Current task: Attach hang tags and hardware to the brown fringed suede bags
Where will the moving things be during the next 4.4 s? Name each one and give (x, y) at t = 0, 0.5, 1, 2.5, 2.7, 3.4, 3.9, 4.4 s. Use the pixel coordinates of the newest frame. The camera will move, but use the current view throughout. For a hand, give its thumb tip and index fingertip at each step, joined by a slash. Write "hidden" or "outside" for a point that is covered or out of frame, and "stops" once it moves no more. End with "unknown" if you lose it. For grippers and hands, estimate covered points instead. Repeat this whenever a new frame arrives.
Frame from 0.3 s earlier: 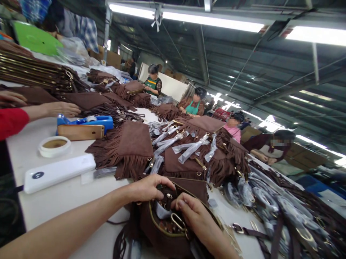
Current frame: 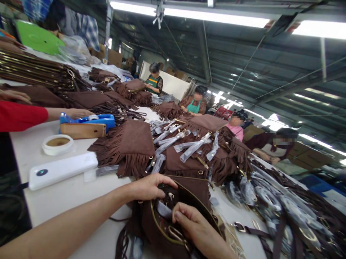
brown fringed suede bag: (174, 223) (169, 227) (172, 226) (167, 224) (169, 226) (174, 233) (172, 233) (171, 228)
left hand: (161, 198)/(178, 189) (160, 198)/(166, 195) (163, 190)/(166, 189) (167, 188)/(169, 197) (171, 203)/(173, 212) (178, 216)/(180, 217) (175, 208)/(175, 215) (175, 204)/(173, 212)
right hand: (173, 208)/(176, 222) (177, 199)/(180, 210) (173, 220)/(178, 234) (183, 214)/(177, 210) (182, 218)/(180, 206) (190, 214)/(181, 217) (186, 213)/(178, 214) (183, 211)/(176, 213)

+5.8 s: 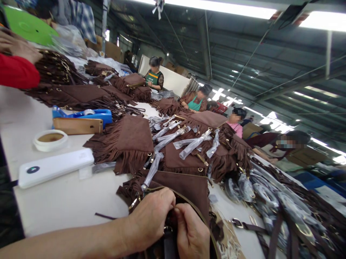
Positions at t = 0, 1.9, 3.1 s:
brown fringed suede bag: (170, 227) (171, 232) (165, 235)
left hand: (163, 217)/(169, 215) (114, 234)/(136, 226) outside
right hand: (178, 213)/(172, 221) (171, 250)/(173, 236) outside

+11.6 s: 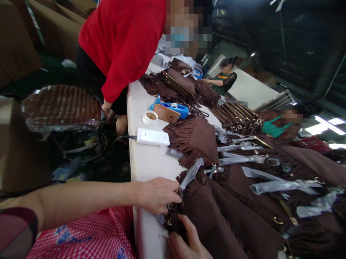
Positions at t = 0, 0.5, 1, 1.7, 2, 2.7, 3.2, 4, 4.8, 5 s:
brown fringed suede bag: (208, 219) (211, 224) (206, 220) (210, 220) (214, 226) stops
kraft hang tag with white string: hidden hidden hidden (183, 250) (186, 251) (184, 245) (179, 233) (177, 235) (177, 247) (178, 239)
left hand: (167, 211)/(173, 206) (168, 208)/(170, 199) (171, 190)/(180, 191) (163, 207)/(171, 213) (175, 212)/(169, 216) (172, 207)/(176, 203) (171, 208)/(176, 203) (171, 206)/(176, 210) (173, 191)/(178, 193) (180, 193)/(185, 197)

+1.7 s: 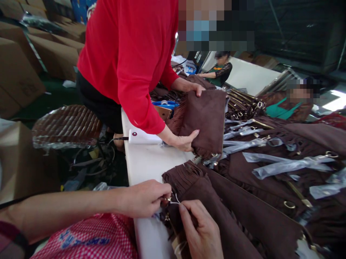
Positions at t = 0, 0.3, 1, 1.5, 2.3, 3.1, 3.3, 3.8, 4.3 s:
kraft hang tag with white string: (178, 245) (180, 245) (178, 239) (173, 227) (171, 230) (171, 242) (169, 232) (176, 231) (169, 224)
left hand: (156, 203)/(165, 208) (167, 206)/(161, 211) (165, 202)/(169, 198) (164, 202)/(169, 197) (163, 200)/(170, 205) (165, 186)/(170, 187) (171, 187)/(176, 190) (172, 204)/(171, 208) (168, 196)/(168, 199)
right hand: (182, 207)/(177, 215) (181, 210)/(175, 211) (179, 206)/(174, 202) (178, 203)/(174, 206) (173, 204)/(168, 210) (174, 212)/(171, 200) (171, 199)/(167, 202) (177, 196)/(173, 203) (176, 199)/(170, 204)

